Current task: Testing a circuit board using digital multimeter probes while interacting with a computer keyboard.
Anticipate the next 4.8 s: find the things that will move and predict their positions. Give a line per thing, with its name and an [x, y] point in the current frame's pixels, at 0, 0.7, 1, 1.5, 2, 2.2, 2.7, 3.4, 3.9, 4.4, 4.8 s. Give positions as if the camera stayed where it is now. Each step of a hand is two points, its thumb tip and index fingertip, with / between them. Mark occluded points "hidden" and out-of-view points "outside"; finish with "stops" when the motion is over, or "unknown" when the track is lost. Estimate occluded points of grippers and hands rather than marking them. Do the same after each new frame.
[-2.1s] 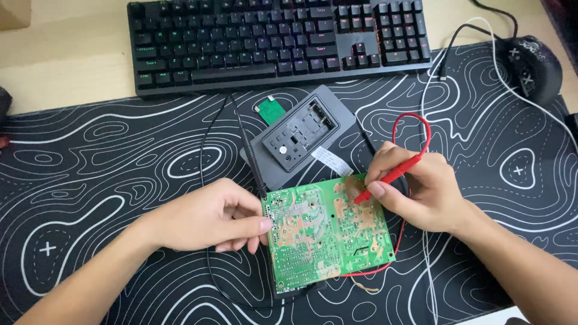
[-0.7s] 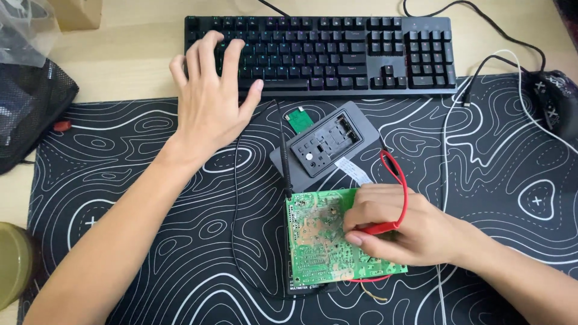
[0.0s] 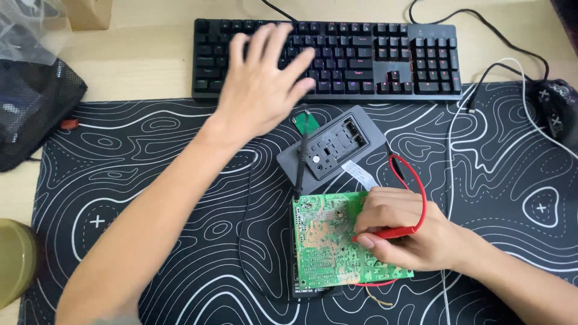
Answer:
red multimeter probe: [388, 234] [389, 237] [388, 241] [390, 248] [389, 256] stops
left hand: [310, 80]/[307, 52] [281, 91]/[267, 64] [281, 89]/[266, 61] [360, 67]/[357, 31] [303, 63]/[288, 28] [256, 92]/[240, 58] [284, 89]/[264, 56] [300, 52]/[296, 29] [199, 105]/[222, 133] [277, 178]/[251, 199] [264, 160]/[242, 178]
right hand: [360, 237]/[358, 234] [362, 238]/[359, 237] [361, 241]/[358, 240] [361, 247]/[359, 245] [360, 250]/[359, 251] [359, 249]/[361, 252] [360, 250]/[359, 251] [359, 248]/[363, 256] [366, 251]/[370, 254] stops

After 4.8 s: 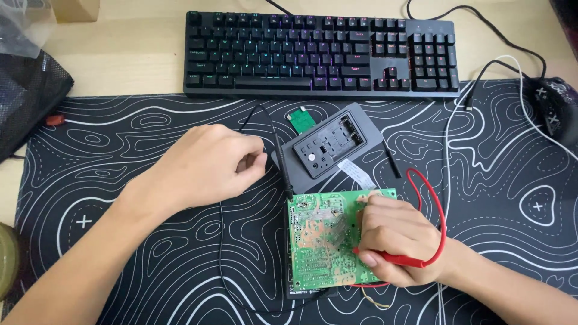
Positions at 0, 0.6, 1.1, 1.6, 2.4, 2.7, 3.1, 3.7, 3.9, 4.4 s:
left hand: [259, 158]/[236, 177] [255, 92]/[244, 69] [282, 89]/[264, 57] [268, 95]/[245, 65] [282, 86]/[268, 61] [354, 85]/[353, 57] [340, 96]/[342, 72] [342, 91]/[344, 67] [352, 88]/[355, 62] [375, 67]/[365, 38]

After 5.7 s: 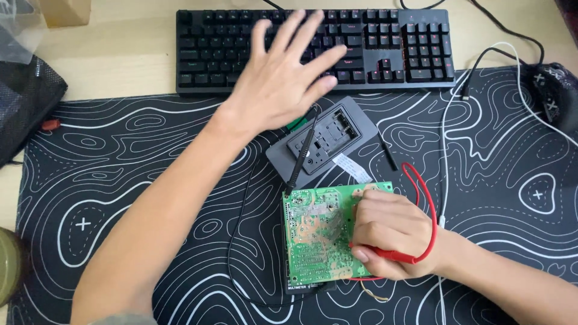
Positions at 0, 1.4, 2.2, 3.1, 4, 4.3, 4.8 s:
red multimeter probe: [385, 254] [412, 180] [417, 165] [411, 199] [410, 196] [413, 210] [408, 243]
black multimeter probe: [301, 161] [248, 194] [249, 183] [251, 178] stops
left hand: [334, 78]/[342, 47] [278, 199]/[279, 223] [277, 190]/[277, 229] [281, 191]/[287, 224] [282, 191]/[295, 220] [282, 191]/[291, 222] [282, 192]/[279, 234]
right hand: [357, 247]/[358, 249] [386, 175]/[388, 184] [389, 168]/[393, 178] [387, 216]/[373, 204] [384, 211]/[375, 200] [377, 222]/[375, 206] [372, 230]/[375, 221]

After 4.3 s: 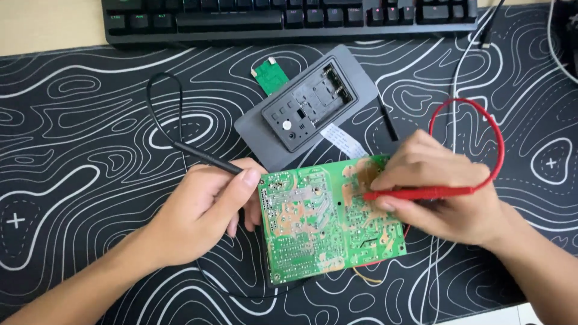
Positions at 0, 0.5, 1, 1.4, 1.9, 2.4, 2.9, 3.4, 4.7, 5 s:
red multimeter probe: [419, 193] [412, 234] [412, 225] [412, 220] [414, 218] [421, 217] [425, 211] [428, 201] [411, 152] [410, 151]
left hand: [257, 175]/[271, 209] [257, 176]/[258, 223] [256, 176]/[257, 224] [256, 177]/[256, 225] [256, 177]/[256, 223] [255, 177]/[256, 224] [255, 178]/[258, 222] [256, 178]/[255, 222] [256, 178]/[250, 228] [256, 180]/[250, 226]
right hand: [374, 207]/[373, 188] [368, 217]/[372, 208] [372, 210]/[373, 201] [377, 204]/[372, 194] [380, 202]/[374, 197] [384, 203]/[379, 202] [390, 202]/[385, 200] [394, 199]/[390, 192] [384, 175]/[378, 170] [384, 175]/[378, 169]

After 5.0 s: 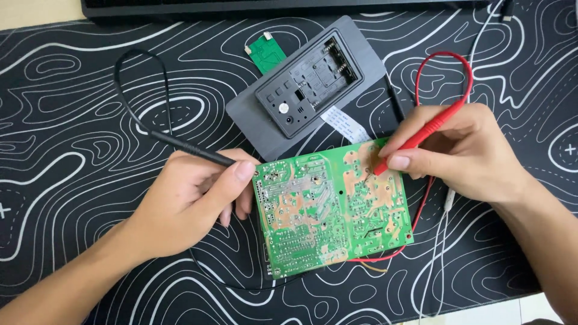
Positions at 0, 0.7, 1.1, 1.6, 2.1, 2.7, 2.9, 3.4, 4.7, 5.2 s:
red multimeter probe: [420, 136] [416, 135] [414, 135] [410, 132] [411, 136] [417, 135] [421, 137] [437, 137] [421, 140] [415, 137]
black multimeter probe: [199, 152] [191, 177] [189, 187] [190, 192] [191, 189] [191, 186] [190, 186] [191, 185] [195, 167] [195, 167]
left hand: [250, 168]/[245, 217] [249, 179]/[232, 212] [249, 184]/[229, 213] [250, 188]/[226, 214] [250, 185]/[228, 213] [251, 185]/[229, 214] [251, 186]/[229, 216] [251, 185]/[229, 217] [246, 176]/[238, 218] [246, 177]/[232, 219]
right hand: [390, 163]/[384, 155] [387, 160]/[384, 160] [380, 155]/[386, 165] [381, 155]/[401, 145] [381, 149]/[402, 146] [385, 141]/[407, 145] [387, 143]/[407, 149] [408, 162]/[410, 151] [386, 152]/[396, 155] [386, 147]/[395, 157]

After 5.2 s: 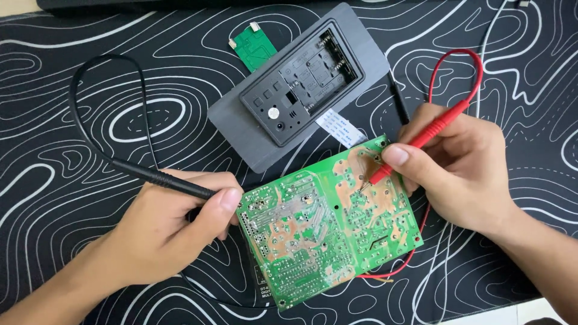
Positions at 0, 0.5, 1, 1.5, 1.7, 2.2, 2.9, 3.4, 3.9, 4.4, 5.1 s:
red multimeter probe: [420, 141] [419, 139] [418, 137] [427, 147] [433, 156] [437, 176] [439, 166] [435, 159] [435, 160] [434, 159] [434, 152]
black multimeter probe: [172, 182] [171, 183] [171, 184] [169, 188] [167, 190] [166, 191] [164, 193] [163, 193] [162, 193] stops
right hand: [388, 152]/[397, 162] [389, 147]/[397, 161] [385, 156]/[396, 159] [390, 152]/[419, 184] [390, 162]/[437, 192] [395, 183]/[426, 207] [401, 169]/[413, 201] [396, 167]/[415, 207] [395, 167]/[419, 207] [390, 171]/[427, 211] [394, 163]/[430, 206]

